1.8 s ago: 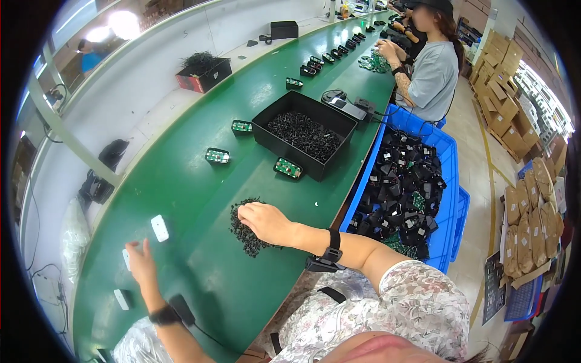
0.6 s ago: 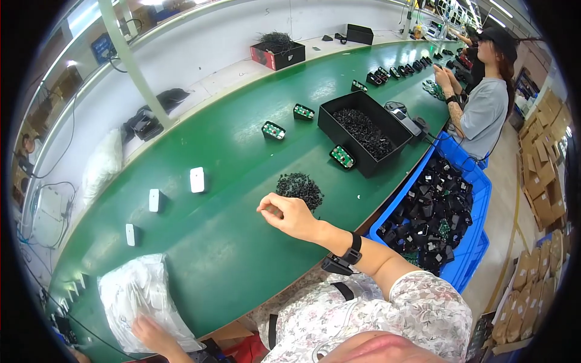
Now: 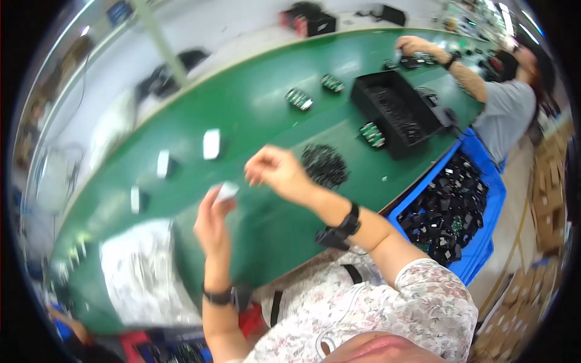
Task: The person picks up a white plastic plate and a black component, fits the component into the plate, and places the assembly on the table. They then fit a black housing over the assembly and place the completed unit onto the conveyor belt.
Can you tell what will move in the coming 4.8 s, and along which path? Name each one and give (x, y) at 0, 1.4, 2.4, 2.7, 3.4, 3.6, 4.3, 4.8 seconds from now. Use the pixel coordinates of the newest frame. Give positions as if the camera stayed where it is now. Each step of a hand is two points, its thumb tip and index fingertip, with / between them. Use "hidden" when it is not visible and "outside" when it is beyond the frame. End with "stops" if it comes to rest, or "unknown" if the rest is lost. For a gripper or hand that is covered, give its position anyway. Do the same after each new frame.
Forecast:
white plastic plate: (226, 191) (250, 187) (238, 188) (239, 187) (246, 188) (234, 202) (253, 195) (253, 195)
black housing with circuit board: (299, 100) (299, 100) (299, 100) (299, 100) (299, 100) (299, 100) (273, 121) (265, 174)
small black component: hidden (255, 184) hidden hidden (244, 189) (231, 198) (260, 192) (263, 190)
left hand: (216, 200)/(218, 188) (251, 192)/(250, 186) (237, 199)/(234, 194) (237, 200)/(235, 195) (229, 192)/(228, 187) (218, 191)/(222, 190) (256, 205)/(241, 182) (246, 198)/(240, 178)
right hand: (253, 165)/(252, 167) (258, 185)/(260, 184) (246, 194)/(250, 190) (245, 196)/(251, 187) (246, 192)/(254, 187) (247, 170)/(252, 164) (264, 123)/(264, 108) (269, 174)/(261, 162)

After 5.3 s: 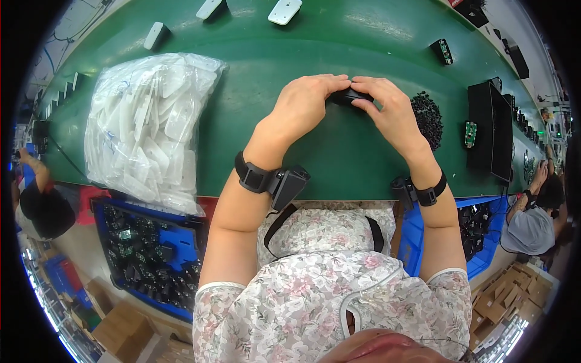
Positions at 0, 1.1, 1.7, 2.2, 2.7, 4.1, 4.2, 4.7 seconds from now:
white plastic plate: (346, 103) (352, 24) (346, 18) stops
black housing with circuit board: (350, 94) (353, 33) (349, 27) stops
small black component: hidden hidden hidden hidden (433, 108) (366, 84) (364, 86) (363, 90)
left hand: (327, 89)/(346, 81) (344, 19)/(338, 28) (350, 49)/(331, 40) (142, 114)/(137, 109) (123, 113)/(120, 101) (358, 89)/(361, 83) (361, 95)/(362, 82) (358, 96)/(356, 83)
right hand: (359, 101)/(358, 84) (418, 125)/(424, 112) (422, 118)/(427, 119) (429, 112)/(434, 115) (435, 109)/(440, 113) (371, 93)/(372, 90) (373, 91)/(375, 89) (372, 94)/(377, 94)

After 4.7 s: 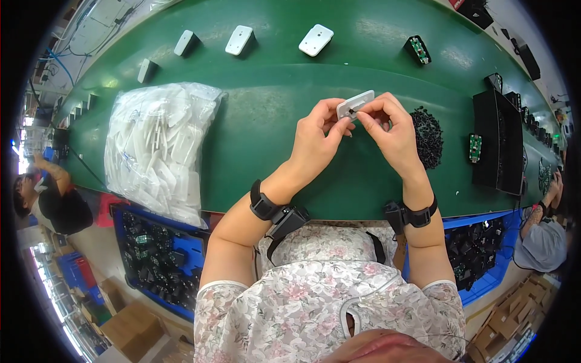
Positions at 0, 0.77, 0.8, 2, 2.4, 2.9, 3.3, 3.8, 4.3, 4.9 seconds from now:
white plastic plate: (355, 104) (357, 113) (357, 114) (340, 114) (350, 112) (345, 123) (350, 121) (347, 67) (344, 36) (328, 41)
black housing with circuit board: (417, 50) (417, 50) (417, 50) (403, 66) (384, 83) (349, 111) (351, 111) (356, 82) (347, 46) (332, 51)
small black component: (352, 112) hidden hidden (334, 113) (355, 108) hidden hidden hidden hidden hidden
left hand: (347, 118)/(346, 104) (347, 118)/(346, 110) (347, 119)/(346, 111) (332, 127)/(330, 100) (335, 115)/(342, 93) (326, 111)/(341, 99) (327, 122)/(343, 104) (331, 82)/(323, 68) (334, 33)/(325, 43) (314, 146)/(307, 140)
right hand: (361, 115)/(366, 114) (361, 117)/(369, 106) (359, 119)/(367, 110) (402, 62)/(403, 45) (395, 95)/(394, 71) (369, 115)/(358, 92) (368, 117)/(355, 95) (357, 91)/(363, 69) (384, 137)/(391, 133) (408, 126)/(410, 123)

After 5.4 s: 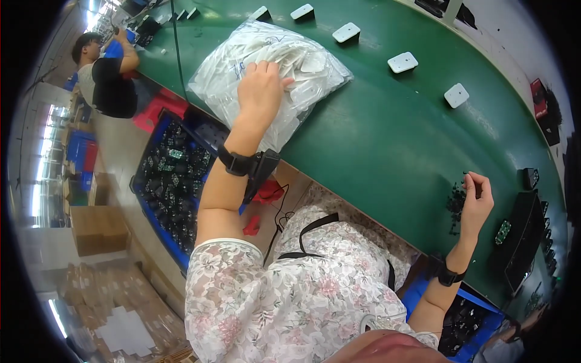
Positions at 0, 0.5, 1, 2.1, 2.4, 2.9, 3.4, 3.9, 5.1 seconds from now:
white plastic plate: hidden (277, 61) (417, 104) (444, 143) (445, 146) (446, 147) (447, 152) (447, 152) (409, 140)
black housing with circuit board: (529, 178) (529, 178) (529, 178) (529, 178) (529, 178) (529, 178) (529, 178) (529, 178) (516, 162)
small black component: (465, 172) (466, 169) (465, 144) (447, 145) (441, 147) (440, 148) hidden hidden hidden
left hand: (284, 77)/(275, 72) (277, 55)/(274, 52) (404, 93)/(404, 92) (440, 147)/(440, 136) (438, 149)/(439, 142) (438, 149)/(437, 145) (440, 153)/(440, 150) (441, 151)/(440, 148) (402, 160)/(414, 126)
right hand: (470, 176)/(470, 175) (470, 171)/(469, 174) (473, 149)/(467, 147) (452, 151)/(454, 152) (447, 152)/(449, 153) (443, 153)/(448, 157) (445, 160)/(453, 154) (444, 155)/(450, 157) (510, 157)/(520, 151)

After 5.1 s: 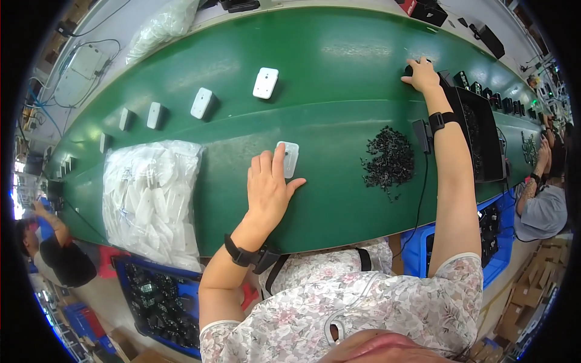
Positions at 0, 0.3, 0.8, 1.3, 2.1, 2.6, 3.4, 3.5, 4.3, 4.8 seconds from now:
white plastic plate: (287, 159) (294, 158) (304, 159) (299, 165) hidden hidden (304, 72) (305, 73) (277, 87) (277, 87)
black housing with circuit board: (415, 71) (400, 68) (392, 89) (314, 145) (306, 162) (308, 150) (308, 80) (308, 81) (283, 95) (283, 95)
small black component: hidden (297, 156) (313, 153) hidden hidden hidden hidden hidden hidden hidden
left hand: (297, 178)/(281, 145) (294, 179)/(289, 147) (300, 168)/(297, 140) (292, 164)/(294, 141) (290, 175)/(298, 151) (298, 156)/(292, 134) (300, 70)/(300, 80) (303, 74)/(300, 85) (148, 200)/(140, 199) (257, 167)/(253, 144)
right hand: (405, 73)/(411, 59) (397, 61)/(407, 56) (402, 90)/(392, 70) (331, 144)/(321, 126) (319, 163)/(306, 146) (310, 142)/(302, 126) (389, 146)/(391, 132) (387, 150)/(391, 141) (389, 125)/(393, 125) (343, 130)/(340, 129)

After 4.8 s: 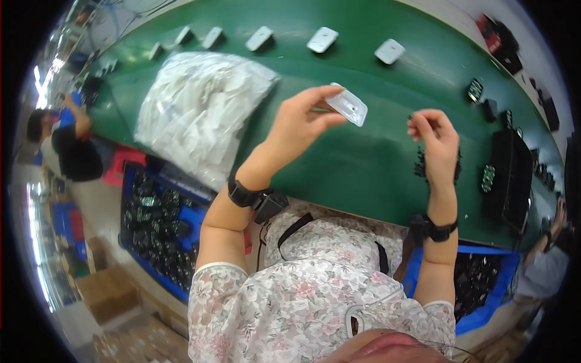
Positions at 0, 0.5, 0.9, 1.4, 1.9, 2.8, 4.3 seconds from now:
white plastic plate: (346, 104) (400, 137) (385, 112) (387, 111) (389, 111) (393, 121) (392, 131)
black housing with circuit board: (474, 90) (474, 90) (474, 90) (474, 90) (474, 90) (474, 90) (429, 95)
small black component: (409, 117) (408, 111) (412, 114) (389, 123) (389, 118) (391, 125) (396, 134)
left hand: (333, 112)/(337, 90) (396, 132)/(394, 117) (380, 121)/(379, 103) (387, 127)/(385, 122) (378, 121)/(382, 109) (384, 125)/(383, 119) (377, 130)/(390, 108)
right hand: (419, 115)/(416, 114) (415, 109)/(415, 111) (417, 113)/(415, 116) (397, 118)/(397, 123) (397, 123)/(396, 122) (400, 123)/(411, 115) (436, 107)/(439, 88)

